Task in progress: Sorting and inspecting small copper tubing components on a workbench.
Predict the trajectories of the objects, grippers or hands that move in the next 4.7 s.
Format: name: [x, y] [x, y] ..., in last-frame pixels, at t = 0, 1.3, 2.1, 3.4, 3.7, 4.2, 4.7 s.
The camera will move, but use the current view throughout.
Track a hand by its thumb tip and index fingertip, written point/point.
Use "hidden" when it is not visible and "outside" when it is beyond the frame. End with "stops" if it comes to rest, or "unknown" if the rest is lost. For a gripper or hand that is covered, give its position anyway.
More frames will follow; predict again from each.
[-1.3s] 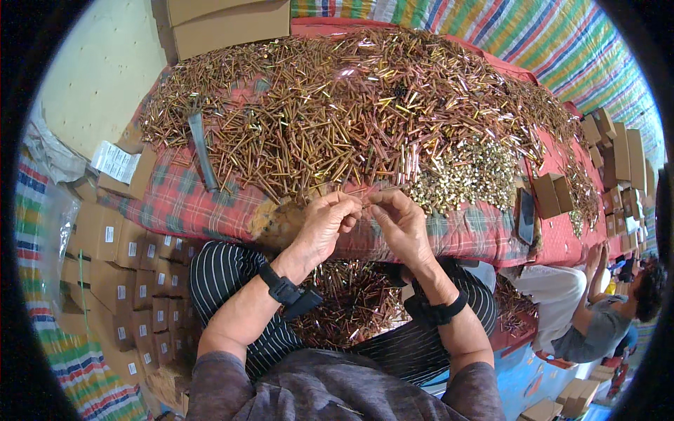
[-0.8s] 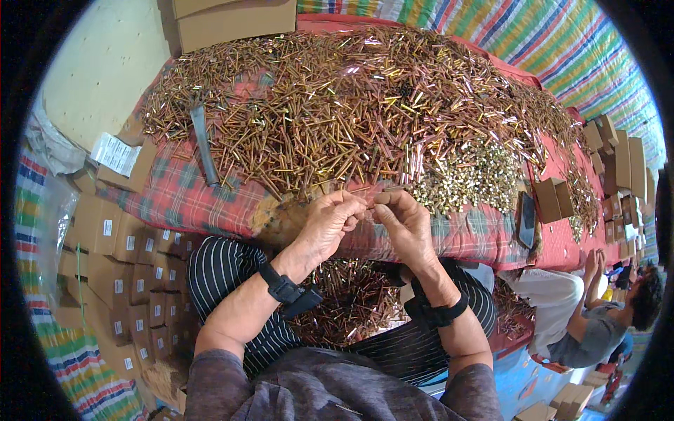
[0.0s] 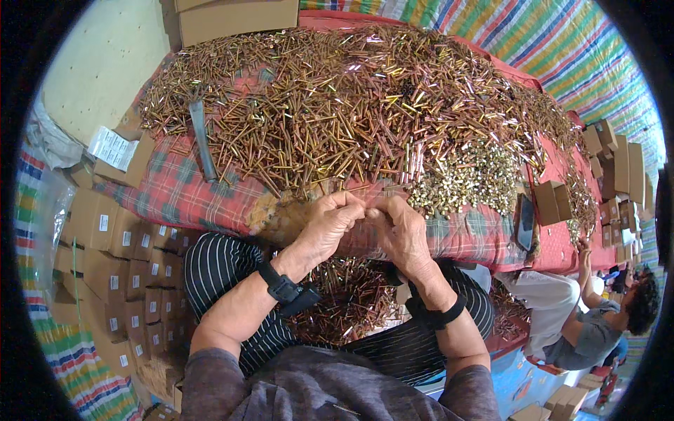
small copper tube: hidden [366, 184] [383, 196] [369, 209] [369, 205] [373, 210] [373, 219]
left hand: [365, 211]/[366, 208] [359, 186]/[362, 178] [371, 200]/[377, 191] [366, 208]/[367, 207] [368, 206]/[369, 205] [367, 208]/[367, 209] [370, 217]/[368, 219]
right hand: [376, 205]/[378, 211] [399, 200]/[394, 188] [398, 203]/[392, 190] [413, 211]/[412, 203] [410, 206]/[410, 200] [381, 216]/[381, 209] [377, 218]/[379, 218]

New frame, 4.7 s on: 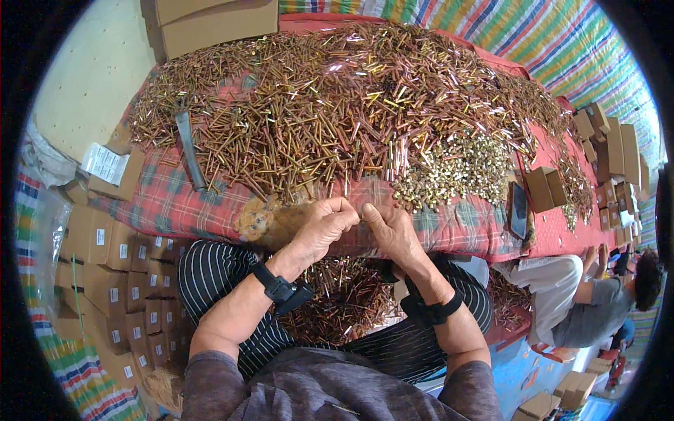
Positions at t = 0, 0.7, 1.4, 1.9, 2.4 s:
small copper tube: hidden [347, 181] [352, 180] [370, 195] hidden
left hand: [357, 215]/[355, 217] [358, 208]/[352, 204] [349, 191]/[356, 190] [356, 202]/[366, 194] [370, 204]/[378, 201]
right hand: [364, 215]/[366, 215] [394, 178]/[405, 188] [390, 179]/[395, 166] [391, 184]/[393, 166] [386, 238]/[388, 212]

